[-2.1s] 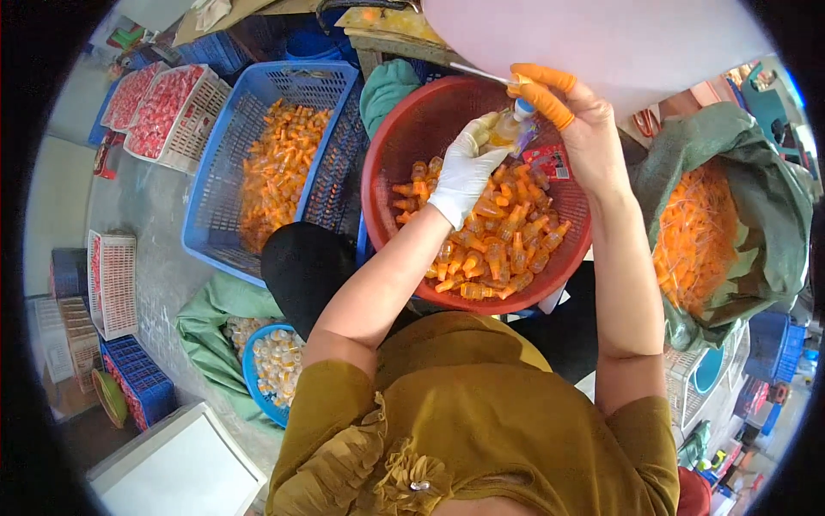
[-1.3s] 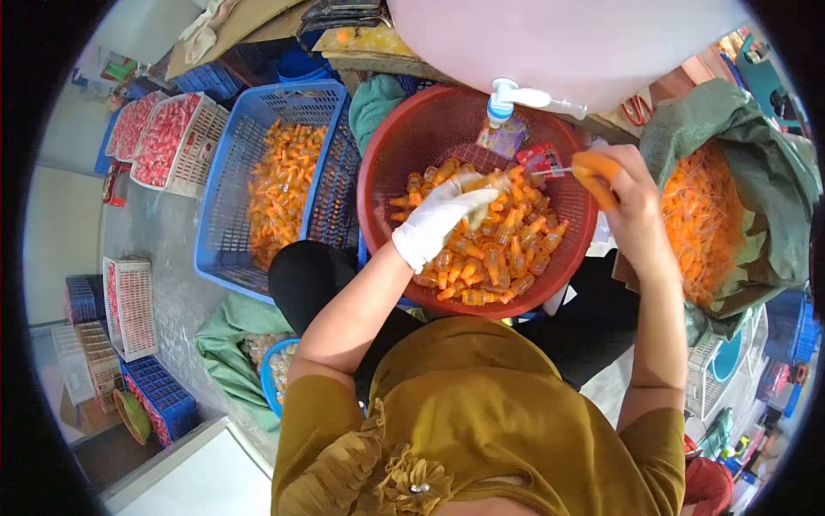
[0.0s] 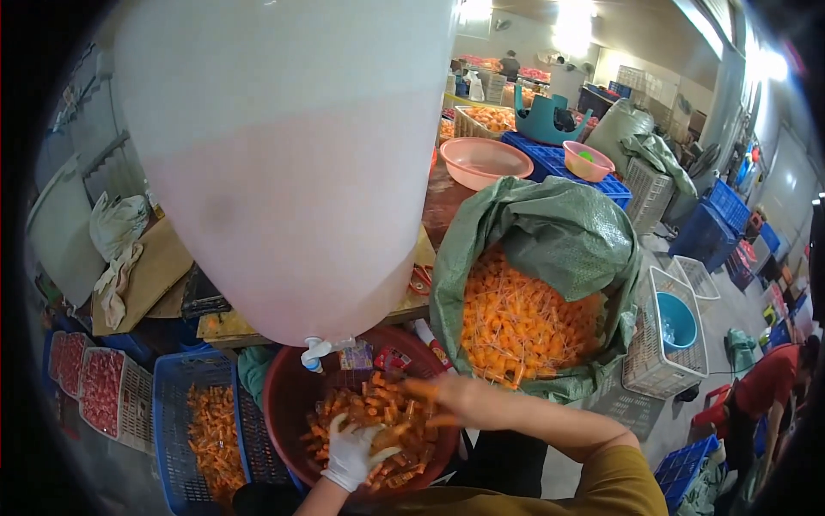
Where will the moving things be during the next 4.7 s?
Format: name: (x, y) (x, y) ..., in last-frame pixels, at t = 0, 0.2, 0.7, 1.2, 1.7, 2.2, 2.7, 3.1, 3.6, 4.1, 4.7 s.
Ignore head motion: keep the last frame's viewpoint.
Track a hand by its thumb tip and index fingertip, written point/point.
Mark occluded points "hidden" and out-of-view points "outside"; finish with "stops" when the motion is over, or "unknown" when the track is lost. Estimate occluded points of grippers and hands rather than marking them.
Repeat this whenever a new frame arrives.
small clear bottle with orange label: hidden hidden hidden (341, 395) (327, 376) (334, 365) (334, 368) (336, 388) (361, 423) (361, 436) (374, 440)
orange spray cap with tube: hidden hidden hidden hidden (345, 397) (307, 343) (308, 352) (341, 393) (387, 409) (400, 413) (398, 426)
left hand: (397, 449)/(382, 424) (390, 414)/(379, 391) (400, 380)/(395, 367) (351, 393)/(349, 384) (338, 382)/(324, 366) (343, 379)/(328, 359) (344, 380)/(331, 361) (344, 386)/(337, 375) (343, 423)/(367, 417) (341, 430)/(370, 432) (381, 444)/(368, 425)
right hand: (430, 423)/(420, 398) (496, 352)/(495, 334) (516, 361)/(513, 346) (522, 328)/(511, 312) (347, 414)/(339, 396) (311, 353)/(300, 342) (316, 360)/(303, 345) (349, 400)/(333, 392) (395, 411)/(382, 403) (406, 423)/(389, 410) (397, 429)/(393, 415)

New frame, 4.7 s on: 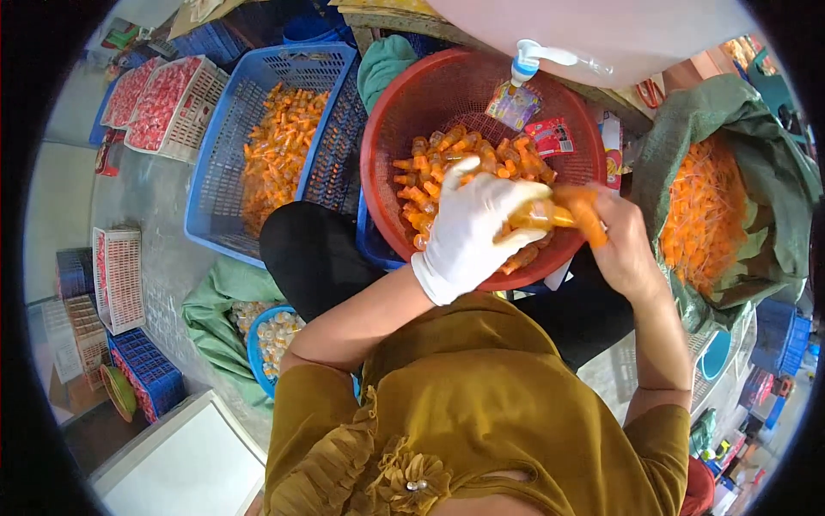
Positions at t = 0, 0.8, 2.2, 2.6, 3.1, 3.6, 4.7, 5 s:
red plastic colander: (483, 168) (481, 170) (281, 214) (192, 186) (160, 214) (215, 138) (486, 159) (471, 140)
pile of orange-capped bottles: (470, 187) (482, 202) (297, 207) (204, 185) (238, 176) (233, 187) stops
left hand: (532, 222)/(537, 190) (413, 184)/(385, 153) (129, 223)/(130, 202) (93, 186)/(91, 182) (119, 89)/(118, 84) (95, 117)/(102, 112) (213, 259)/(185, 256) (308, 418)/(310, 423)
right hand: (566, 218)/(569, 198) (559, 231)/(550, 225) (468, 240)/(431, 237) (267, 185)/(262, 184) (206, 252)/(203, 256) (353, 137)/(344, 140) (554, 282)/(572, 256) (518, 252)/(511, 228)

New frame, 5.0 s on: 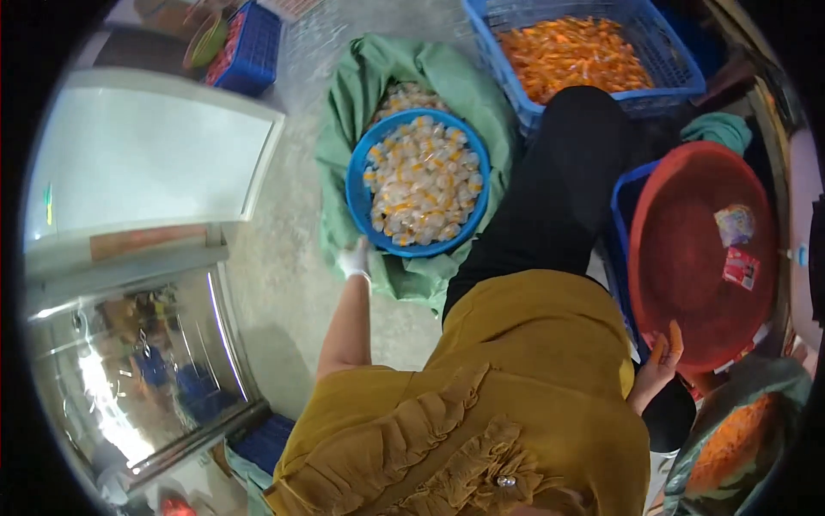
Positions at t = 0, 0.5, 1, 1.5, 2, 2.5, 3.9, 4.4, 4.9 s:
red plastic colander: (704, 257) (709, 257) (708, 255) (706, 256) (686, 318) (698, 313) stops
blue plastic colander: (418, 182) (426, 183) (424, 175) (416, 192) (445, 75) (641, 228) (687, 239) (480, 86) (394, 178)
pile of empty clear bottles: (421, 182) (430, 181) (429, 175) (422, 190) (449, 68) (622, 196) (677, 261) stops
left hand: (366, 235)/(356, 238) (426, 251)/(426, 259) (395, 220)/(397, 223) (386, 235)/(391, 232) (361, 164)/(365, 149) (587, 144)/(584, 143) unknown
right hand: (663, 338)/(677, 325) (649, 328)/(651, 315) (641, 328)/(643, 316) (639, 328)/(640, 314) (608, 346)/(633, 333) (595, 348)/(623, 344) (646, 391)/(666, 392) (624, 389)/(650, 389) (697, 481)/(700, 487)

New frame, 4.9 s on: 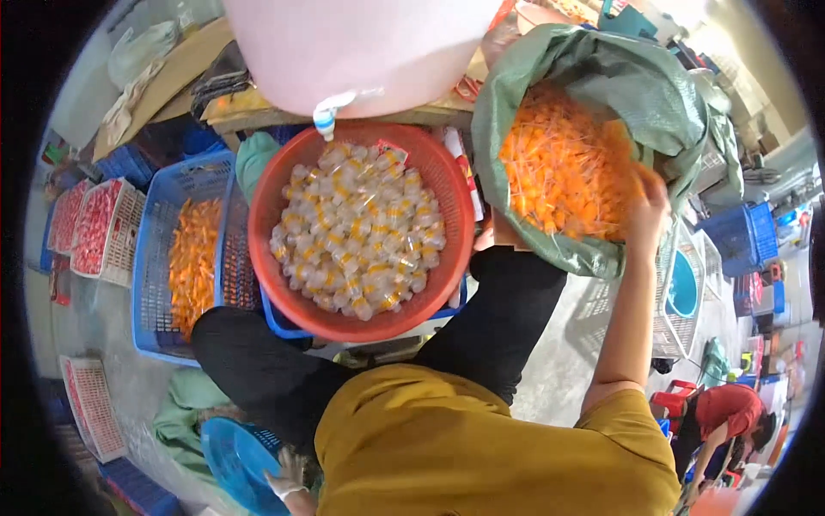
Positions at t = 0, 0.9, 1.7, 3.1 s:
green sack of orange spray caps: (586, 152) (633, 144) (630, 153) (601, 168)
left hand: (263, 471)/(272, 455) (590, 190)/(634, 121) (681, 21)/(678, 9) (517, 164)/(517, 124)
right hand: (627, 176)/(638, 165) (662, 107)/(667, 86) (750, 63)/(723, 35) (741, 90)/(746, 85)

